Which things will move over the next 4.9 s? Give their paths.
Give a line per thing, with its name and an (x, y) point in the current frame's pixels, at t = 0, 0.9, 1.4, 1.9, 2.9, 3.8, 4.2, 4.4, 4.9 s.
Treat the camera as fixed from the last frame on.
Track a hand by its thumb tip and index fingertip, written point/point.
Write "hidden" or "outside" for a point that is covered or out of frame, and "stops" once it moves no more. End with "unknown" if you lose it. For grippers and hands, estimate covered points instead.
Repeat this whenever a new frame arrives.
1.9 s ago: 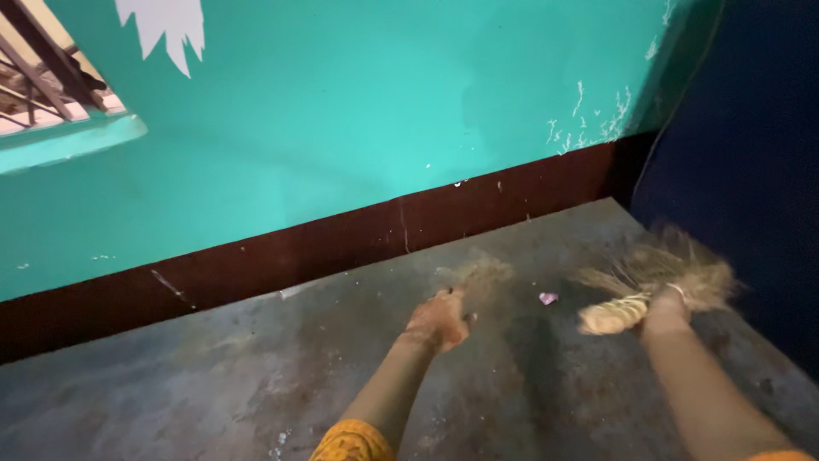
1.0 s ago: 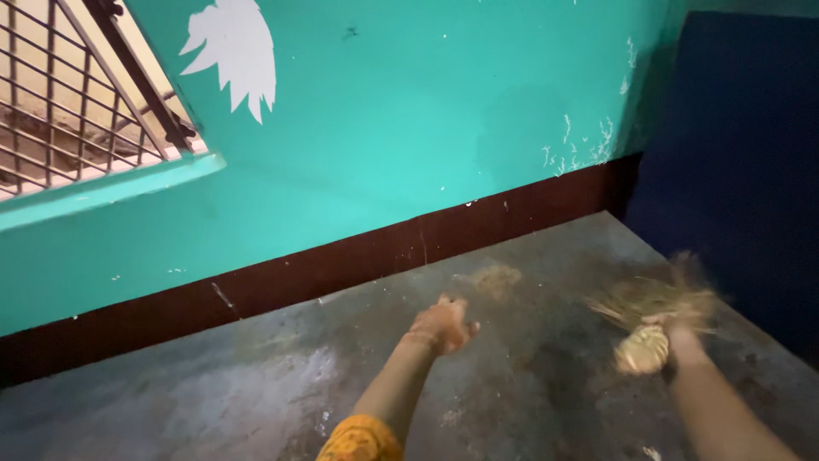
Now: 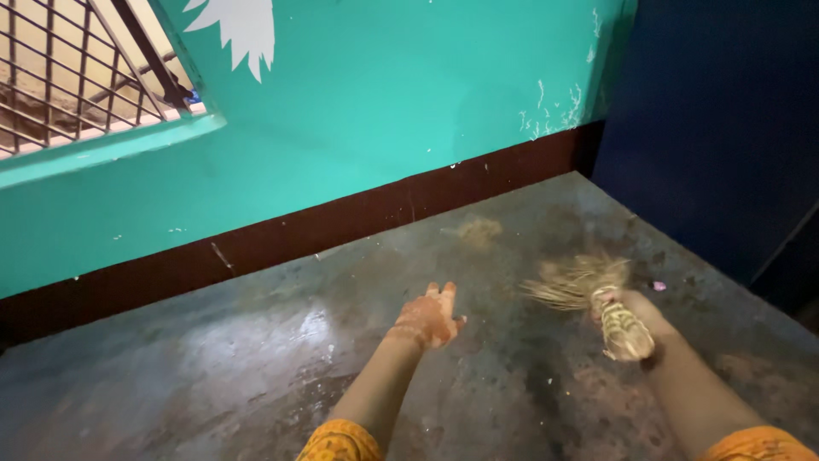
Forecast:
straw hand broom: (605, 302) (453, 312) (312, 330) (324, 378) outside (343, 454) (425, 424) outside outside
left hand: (462, 320)/(447, 294) (370, 350)/(361, 309) (240, 371)/(249, 347) (206, 399)/(208, 383) (256, 415)/(262, 398) (200, 422)/(204, 410) (205, 417)/(213, 409) (217, 407)/(221, 399) (238, 420)/(243, 409)
right hand: (602, 295)/(599, 296) (448, 317)/(449, 319) (298, 343)/(306, 326) (317, 384)/(318, 384) outside/(310, 460) outside/(366, 453) outside/(447, 425) outside outside/(421, 458)

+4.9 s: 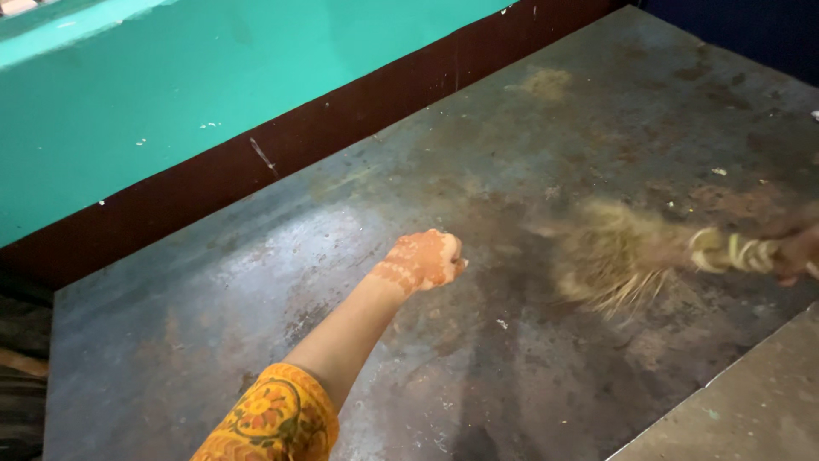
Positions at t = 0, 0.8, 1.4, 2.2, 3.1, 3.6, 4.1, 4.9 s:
straw hand broom: (704, 251) (705, 295) (662, 260) (726, 175) (718, 198) (687, 201) (774, 169) (720, 149)
left hand: (462, 267)/(452, 262) (519, 256)/(513, 234) (570, 215)/(567, 180) (659, 143)/(652, 110) (621, 176)/(612, 154) (619, 174)/(611, 150) (669, 140)/(636, 113) (737, 95)/(670, 116)
right hand: (681, 285)/(658, 254) (735, 301)/(713, 292) (675, 283)/(654, 246) (736, 187)/(710, 169) (714, 199)/(692, 188) (675, 195)/(649, 197) (768, 164)/(742, 165) (715, 147)/(705, 154)

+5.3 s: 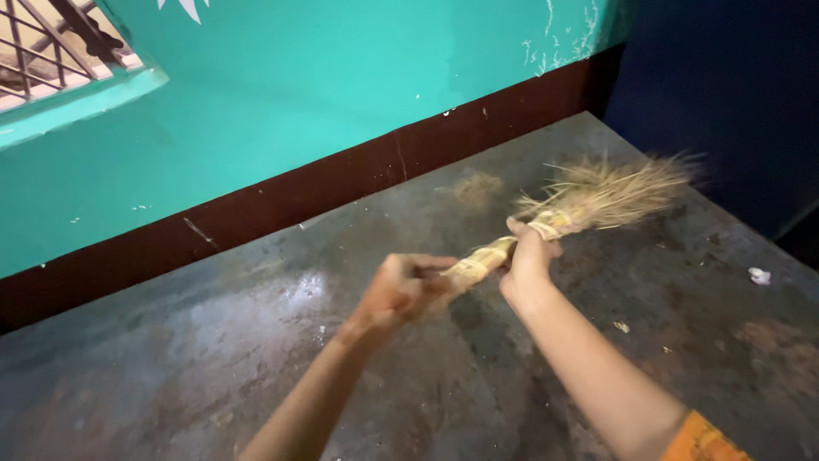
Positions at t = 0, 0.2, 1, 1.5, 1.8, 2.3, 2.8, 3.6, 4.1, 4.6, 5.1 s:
straw hand broom: (544, 228) (505, 248) (570, 219) (632, 263) (563, 211) (650, 310) (562, 266) (483, 370) (524, 443) outside (449, 443)
left hand: (449, 279)/(452, 267) (417, 270)/(419, 267) (488, 289)/(481, 246) (507, 271)/(528, 237) (484, 255)/(488, 221) (518, 295)/(530, 279) (481, 281)/(480, 252) (346, 401)/(355, 378) outside/(373, 433) outside/(362, 446) outside/(278, 434)
right hand: (513, 230)/(538, 234) (488, 236)/(483, 241) (562, 208)/(562, 213) (625, 244)/(631, 252) (555, 201)/(556, 203) (638, 289)/(628, 287) (558, 248)/(555, 248) (486, 331)/(482, 330) (541, 401)/(534, 392) (502, 425)/(492, 414) (461, 393)/(451, 388)

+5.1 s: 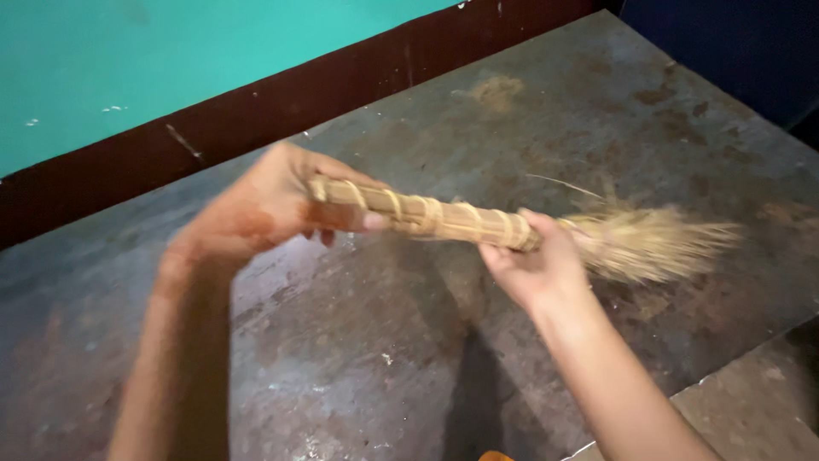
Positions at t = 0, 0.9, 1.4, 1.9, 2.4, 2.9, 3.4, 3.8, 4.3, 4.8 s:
straw hand broom: (531, 233) (544, 217) (754, 221) (796, 143) outside outside (705, 88) (702, 120) stops
left hand: (375, 224)/(378, 204) (422, 191)/(426, 183) (628, 185)/(630, 183) (727, 102)/(710, 105) (786, 50)/(750, 66) (777, 126)/(755, 126) (686, 68)/(663, 89) (620, 126)/(610, 124) outside outside
right hand: (525, 213)/(510, 216) (546, 202)/(529, 204) (721, 210)/(693, 207) (744, 159)/(727, 154) (803, 96)/(771, 102) outside (690, 73)/(683, 81) (659, 117)/(647, 122) outside outside

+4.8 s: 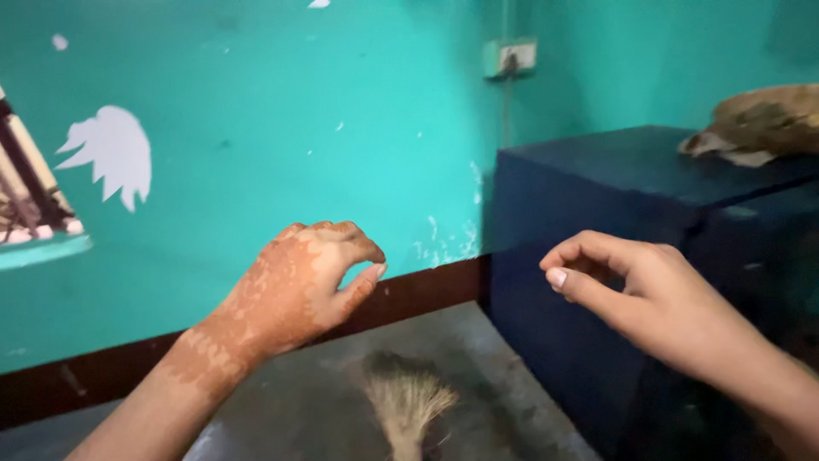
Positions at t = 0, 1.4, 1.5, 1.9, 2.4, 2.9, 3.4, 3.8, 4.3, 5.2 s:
wicker basket of grains and leaves: (772, 120) (772, 120) (772, 120) (772, 120) (806, 111) (772, 125) (771, 130) (781, 134) (763, 142) (787, 136)
stained striped cloth: (719, 150) (719, 150) (719, 150) (719, 150) (699, 168) (686, 164) (685, 149) (677, 121) (757, 48) (799, 128)
left hand: (376, 276)/(372, 270) (753, 102)/(725, 92) (754, 100)/(727, 89) (746, 108)/(715, 98) (727, 133)/(690, 113) (685, 157)/(662, 145) (674, 137)/(664, 126) (636, 66)/(623, 46) outside (808, 113)/(799, 102)
right hand: (551, 276)/(557, 277) outside outside (793, 116)/(787, 102) (809, 140)/(785, 107) (817, 141)/outside (816, 154)/outside outside (797, 176)/(811, 151) (802, 168)/outside

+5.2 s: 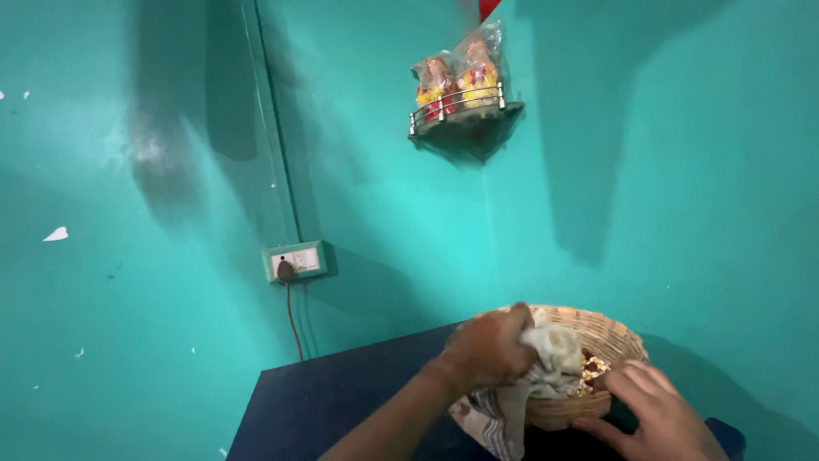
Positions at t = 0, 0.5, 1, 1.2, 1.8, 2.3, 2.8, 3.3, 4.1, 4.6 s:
wicker basket of grains and leaves: (557, 366) (557, 366) (556, 371) (521, 368) (315, 378) (247, 411) (226, 382) (224, 353) (215, 336) (237, 353)
stained striped cloth: (527, 378) (520, 360) (548, 360) (517, 356) (298, 375) (368, 199) (571, 359) (368, 434) (378, 360) (511, 332)
left hand: (529, 358)/(525, 335) (476, 332)/(495, 329) (493, 328)/(469, 292) (426, 339)/(396, 339) (233, 405)/(269, 390) (170, 429)/(212, 422) (148, 408)/(190, 397) (170, 385)/(193, 376) (162, 368)/(176, 361) (185, 381)/(205, 378)
right hand: (579, 421)/(598, 381) (572, 420)/(590, 372) (599, 430)/(614, 391) (577, 429)/(590, 390) (310, 396)/(337, 343) (441, 127)/(442, 114) (570, 245)/(561, 242) outside (342, 379)/(332, 376) (480, 330)/(492, 333)

